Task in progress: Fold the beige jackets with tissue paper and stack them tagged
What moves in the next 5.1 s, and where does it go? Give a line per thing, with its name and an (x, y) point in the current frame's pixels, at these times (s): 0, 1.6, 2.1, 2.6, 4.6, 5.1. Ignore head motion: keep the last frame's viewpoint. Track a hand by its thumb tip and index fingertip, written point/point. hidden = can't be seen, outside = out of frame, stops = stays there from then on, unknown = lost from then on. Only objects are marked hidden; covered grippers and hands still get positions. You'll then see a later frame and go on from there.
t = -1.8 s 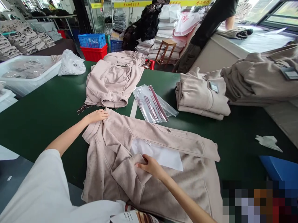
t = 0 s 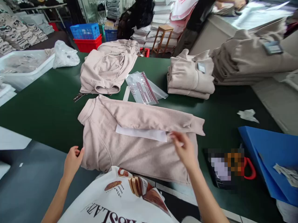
beige zip-up jacket: (140, 141) hidden (134, 140) (137, 122) (141, 131) (149, 136)
right hand: (172, 137)/(169, 133) (40, 208)/(42, 209) (179, 186)/(170, 173) (191, 129)/(191, 124) (184, 154)/(180, 155) (183, 155)/(178, 153)

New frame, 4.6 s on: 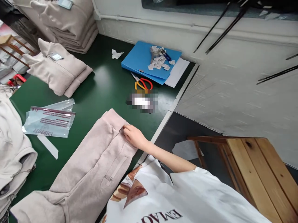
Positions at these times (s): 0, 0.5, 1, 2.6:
beige zip-up jacket: (81, 180) (90, 172) (91, 183) (84, 200)
right hand: (125, 133)/(124, 136) (125, 133)/(124, 136) (131, 127)/(133, 127) (40, 137)/(42, 136)

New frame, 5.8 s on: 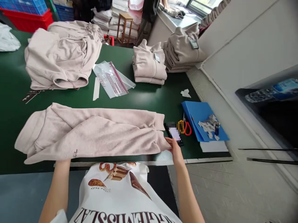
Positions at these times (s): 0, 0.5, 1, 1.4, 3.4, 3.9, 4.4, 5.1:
beige zip-up jacket: (95, 133) (114, 137) (105, 136) (98, 135) (85, 122) (64, 111) (115, 119) (127, 128)
right hand: (168, 139)/(164, 140) (160, 140)/(161, 143) unknown

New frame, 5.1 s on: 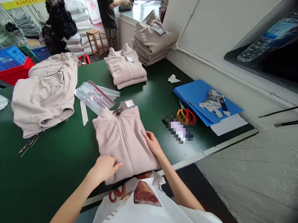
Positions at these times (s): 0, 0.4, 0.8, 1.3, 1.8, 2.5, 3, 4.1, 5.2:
beige zip-up jacket: (125, 144) (130, 150) (132, 152) (131, 149) (128, 146) (126, 145) stops
black hang tags with barcode: (126, 106) (126, 106) (126, 106) (113, 112) (119, 107) (115, 133) (119, 124) (118, 126) (117, 124)
left hand: (121, 161)/(114, 167) (143, 127)/(140, 126) (125, 122)/(126, 120) (96, 128)/(94, 129) (109, 115)/(112, 114) (114, 128)/(115, 130) (113, 133)/(114, 131) (110, 131)/(112, 132) (111, 138)/(113, 133)
right hand: (144, 133)/(143, 132) (157, 137)/(160, 144) (155, 140)/(155, 136) (114, 115)/(110, 104) (121, 105)/(119, 105) (115, 126)/(117, 128) (120, 118)/(122, 120) (119, 131)/(120, 132) (121, 127)/(120, 129)

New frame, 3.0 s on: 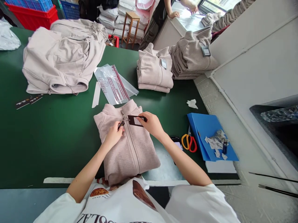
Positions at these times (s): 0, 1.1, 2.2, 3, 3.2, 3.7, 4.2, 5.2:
black hang tags with barcode: (132, 121) (131, 123) (131, 120) (127, 129) (127, 130) (127, 133) (124, 135) (124, 142)
left hand: (122, 127)/(123, 126) (120, 124)/(122, 125) (119, 131)/(122, 127) (125, 137)/(127, 132) (124, 136)/(126, 133) (125, 136)/(125, 133) (121, 130)/(123, 124) unknown
right hand: (138, 117)/(137, 119) (133, 129)/(132, 130) (136, 126)/(133, 126) (132, 138)/(129, 138) (133, 141)/(129, 142) (132, 147)/(129, 149) (132, 137)/(130, 129) (141, 139)/(143, 140)

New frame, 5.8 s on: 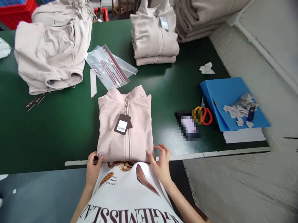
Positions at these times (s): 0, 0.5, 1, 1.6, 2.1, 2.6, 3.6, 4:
beige zip-up jacket: (126, 127) (129, 133) (129, 132) (129, 132) (131, 130) (131, 127) (132, 130) (131, 130)
left hand: (102, 155)/(100, 154) (103, 160)/(102, 158) (110, 158)/(109, 167) (104, 155)/(105, 159) (107, 151)/(107, 159) (106, 149)/(106, 152) (104, 130)/(103, 129) (157, 105)/(158, 100)
right hand: (150, 151)/(154, 146) (98, 121)/(102, 117) (98, 112)/(107, 110) (104, 111)/(112, 108) (103, 106)/(112, 106) (101, 104)/(111, 105) (112, 104)/(111, 100) (159, 148)/(158, 148)

